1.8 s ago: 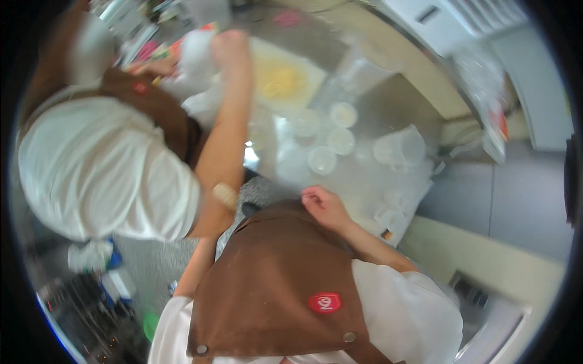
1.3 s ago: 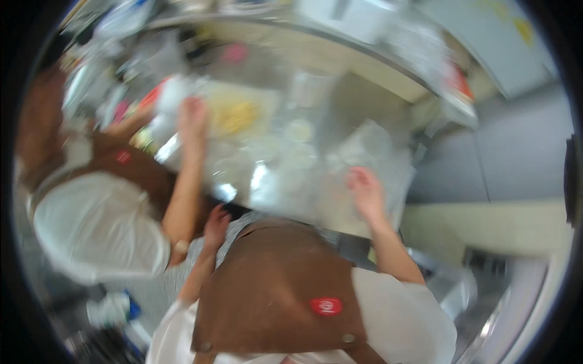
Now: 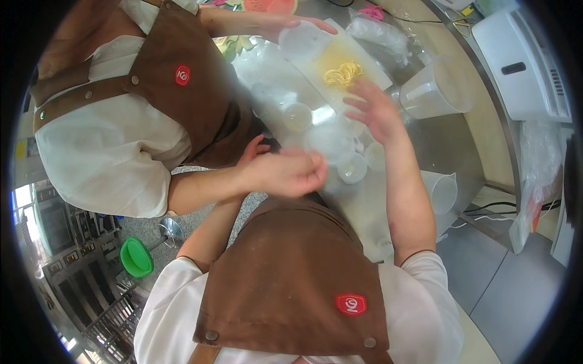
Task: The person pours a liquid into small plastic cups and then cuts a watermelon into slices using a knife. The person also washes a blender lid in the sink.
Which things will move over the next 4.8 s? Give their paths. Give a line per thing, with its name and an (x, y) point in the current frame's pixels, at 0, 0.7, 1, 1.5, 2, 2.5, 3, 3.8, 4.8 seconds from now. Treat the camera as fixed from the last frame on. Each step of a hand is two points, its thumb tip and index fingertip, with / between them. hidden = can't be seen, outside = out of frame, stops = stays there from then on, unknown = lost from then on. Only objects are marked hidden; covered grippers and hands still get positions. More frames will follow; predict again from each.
clear plastic cup lid: hidden (386, 192) (365, 190) (343, 175) (315, 201) (319, 200) (312, 200) (310, 146) (308, 149)
small clear plastic cup: (297, 117) (300, 117) (304, 133) (312, 155) (312, 155) (312, 155) (312, 155) (307, 150) (306, 152)
left hand: (281, 153)/(280, 147) (301, 133)/(296, 103) (308, 147)/(305, 114) (316, 179)/(320, 172) (302, 188)/(305, 187) (307, 192)/(308, 185) (301, 200)/(308, 191) (297, 151)/(300, 139) (304, 163)/(306, 139)
right hand: (363, 86)/(354, 84) (400, 187)/(401, 176) (379, 193)/(383, 181) (349, 188)/(351, 176) (320, 203)/(320, 200) (323, 198)/(324, 197) (313, 204)/(316, 200) (302, 160)/(312, 135) (307, 162)/(314, 137)

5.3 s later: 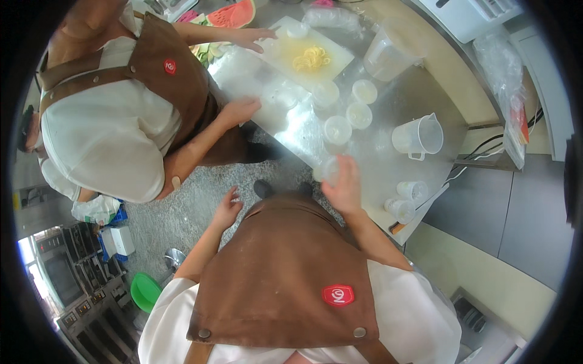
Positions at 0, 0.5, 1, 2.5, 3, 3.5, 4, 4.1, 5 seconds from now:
clear plastic cup lid: (330, 169) (365, 157) hidden hidden hidden hidden hidden hidden hidden
small clear plastic cup: (326, 171) (360, 159) hidden hidden hidden hidden hidden hidden hidden
peeled watermelon chunk: hidden hidden (157, 38) (180, 12) (188, 13) (188, 15) stops
curved knife with yellow handle: hidden hidden hidden (203, 17) (205, 19) (211, 16) (179, 18) (180, 20) (198, 36)
left hand: (242, 204)/(235, 187) (205, 208)/(196, 194) (165, 168)/(159, 157) (183, 28)/(193, 18) (187, 29)/(192, 20) (183, 28)/(189, 20) (186, 27)/(190, 20) (187, 27)/(191, 20) (184, 25)/(193, 16)
right hand: (327, 180)/(341, 154) (354, 165)/(373, 149) (262, 177)/(268, 169) (224, 65)/(227, 68) (209, 30)/(211, 33) (211, 32)/(218, 35) (181, 33)/(189, 29) (181, 34)/(188, 31) (199, 49)/(204, 50)

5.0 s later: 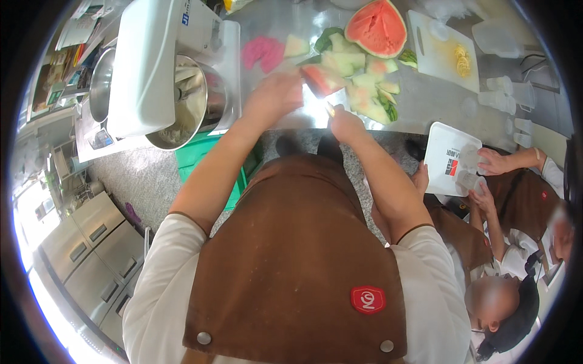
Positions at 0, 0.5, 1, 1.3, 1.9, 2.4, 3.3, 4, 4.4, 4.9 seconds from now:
curved knife with yellow handle: (326, 104) (369, 125) (416, 94) (420, 99) (427, 111) (450, 146) (456, 160) (461, 166) (462, 161) (451, 106)
large translucent plastic pitcher: outside outside outside outside outside (488, 45) (531, 87) (533, 85) (495, 20) (487, 8)
left hand: (300, 106)/(297, 77) (271, 100)/(277, 73) (327, 5)/outside outside outside (447, 38)/(440, 38) (512, 68)/(502, 62) (502, 70)/(496, 66) (470, 16)/(459, 12) (464, 39)/(455, 26)
right hand: (332, 119)/(338, 115) (361, 149)/(369, 148) (397, 111)/(397, 119) (401, 119)/(401, 126) (407, 129)/(406, 135) (421, 156)/(420, 161) (431, 170)/(436, 164) (435, 177)/(434, 170) (439, 173)/(436, 162) (440, 132)/(435, 136)

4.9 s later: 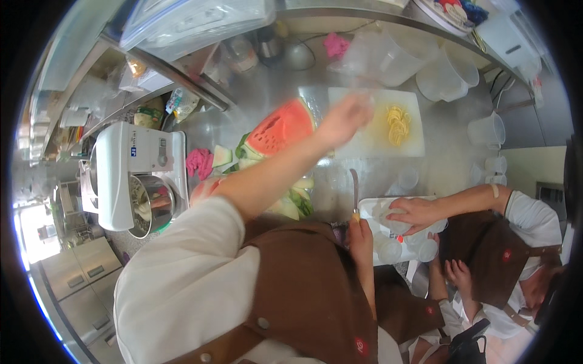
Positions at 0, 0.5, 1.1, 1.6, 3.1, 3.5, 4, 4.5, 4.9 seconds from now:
curved knife with yellow handle: (355, 197) (289, 191) (209, 274) (166, 299) (79, 216) (59, 194) (65, 185) (59, 182) (58, 184)
left hand: (368, 114)/(363, 98) (243, 283)/(244, 281) (234, 327)/(240, 325) (251, 330)/(254, 330) (90, 260)/(92, 261) (84, 239)/(86, 239) (64, 216)/(65, 217) (62, 204)/(61, 205) (64, 202)/(62, 201)
right hand: (353, 222)/(350, 225) (284, 217)/(286, 217) (223, 288)/(226, 286) (175, 309)/(178, 306) (81, 224)/(83, 223) (61, 200)/(63, 199) (65, 189)/(67, 187) (58, 184)/(59, 182) (57, 185)/(57, 184)

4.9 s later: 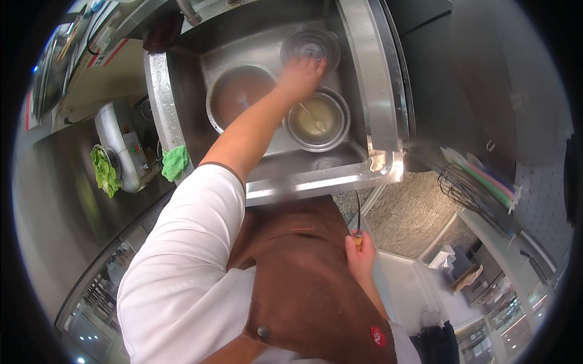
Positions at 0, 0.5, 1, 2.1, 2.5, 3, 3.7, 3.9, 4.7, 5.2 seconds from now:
curved knife with yellow handle: (358, 221) (347, 214) outside (344, 60) (339, 42) (331, 22) (287, 28) (287, 29) (337, 40) (351, 76)
clear round blender lid: (310, 52) (235, 41) (200, 101) (175, 125) (180, 128) (166, 115) (167, 103) (171, 89) (222, 52) (238, 66)
glass blender bowl: (310, 57) (310, 57) (310, 57) (324, 56) (312, 47) (301, 37) (264, 57) (262, 57) (306, 66) (318, 96)
metal blender blade: hidden (308, 55) (308, 55) (319, 55) (304, 48) (297, 41) (260, 61) (259, 61) (302, 69) (313, 97)
left hand: (313, 76)/(324, 58) (251, 52)/(233, 32) (180, 114)/(179, 101) (150, 136)/(155, 128) (156, 138)/(160, 131) (148, 129)/(149, 123) (150, 112)/(149, 107) (153, 107)/(161, 98) (200, 61)/(210, 62) (215, 59)/(223, 62)
right hand: (348, 238)/(354, 233) (330, 222)/(339, 223) outside (331, 75)/(345, 73) (324, 59)/(330, 59) (318, 47)/(324, 42) (281, 57)/(286, 52) (280, 60)/(283, 54) (324, 72)/(330, 66) (337, 105)/(342, 99)

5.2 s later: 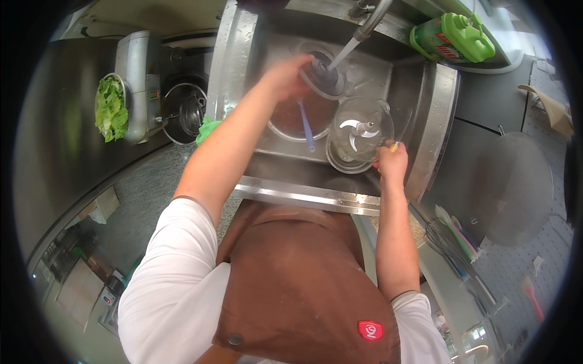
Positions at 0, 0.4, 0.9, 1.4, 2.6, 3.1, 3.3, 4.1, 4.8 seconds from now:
curved knife with yellow handle: (403, 132) (398, 123) (392, 109) (384, 93) (485, 105) (501, 114) (497, 107) (357, 74) (387, 59)
clear round blender lid: (322, 75) (268, 54) (231, 59) stops
glass blender bowl: (363, 128) (357, 121) (347, 111) (349, 107) (451, 138) (485, 159) (469, 139) (327, 85) (351, 77)
metal blender blade: (361, 129) (354, 123) (346, 112) (352, 108) (414, 181) (436, 192) (413, 186) hidden hidden
left hand: (311, 58)/(312, 63) (272, 80)/(260, 54) (257, 88)/(250, 63) (349, 110)/(339, 106) (429, 148)/(429, 151) (462, 160)/(461, 167) (444, 147)/(444, 153) (310, 114)/(292, 90) (318, 102)/(305, 86)
right hand: (383, 148)/(386, 144) (380, 141)/(382, 136) (373, 129)/(378, 124) (375, 118)/(384, 108) (486, 153)/(496, 146) (506, 180)/(522, 155) (496, 165)/(513, 136) (355, 89)/(356, 76) (380, 82)/(380, 78)

